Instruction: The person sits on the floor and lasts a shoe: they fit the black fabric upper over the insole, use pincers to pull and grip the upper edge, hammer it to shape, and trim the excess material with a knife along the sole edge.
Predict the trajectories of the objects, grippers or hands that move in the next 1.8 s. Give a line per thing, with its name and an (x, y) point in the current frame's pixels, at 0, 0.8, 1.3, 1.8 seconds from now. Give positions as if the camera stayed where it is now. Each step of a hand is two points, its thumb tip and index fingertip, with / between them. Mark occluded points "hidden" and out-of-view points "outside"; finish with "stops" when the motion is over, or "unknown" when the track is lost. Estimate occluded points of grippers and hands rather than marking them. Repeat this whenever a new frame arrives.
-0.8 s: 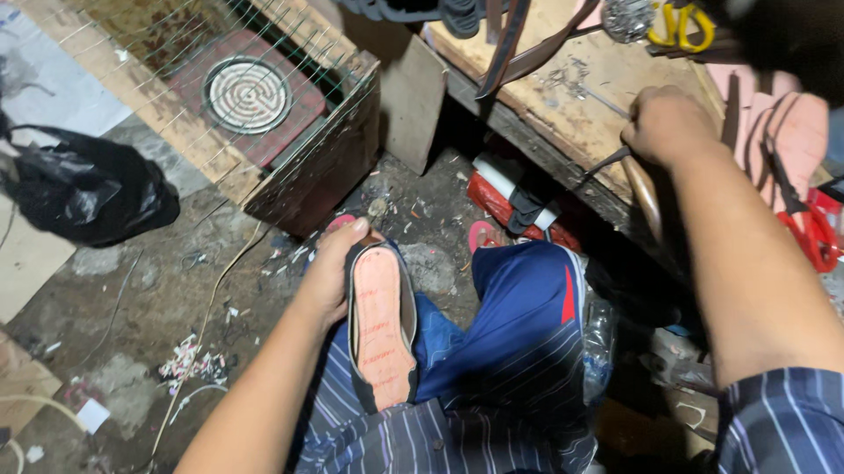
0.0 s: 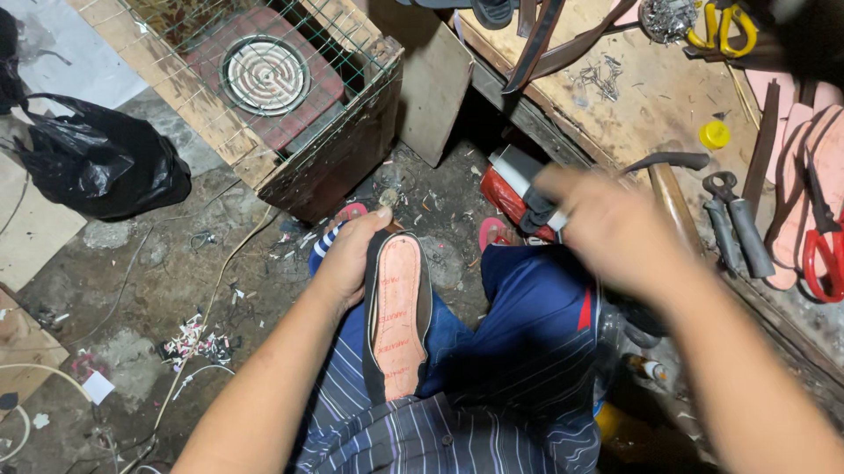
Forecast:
shoe with black upper and pink insole: (397, 316) (409, 329) (406, 326) (419, 362)
thin metal pry tool: (530, 171) (461, 258) (482, 270) (447, 395)
left hand: (384, 212)/(398, 231) (409, 222)/(417, 248) (403, 222)/(416, 242) (423, 258)/(420, 284)
right hand: (584, 213)/(554, 189) (476, 278)/(462, 257) (500, 303)/(488, 272) (460, 407)/(436, 389)

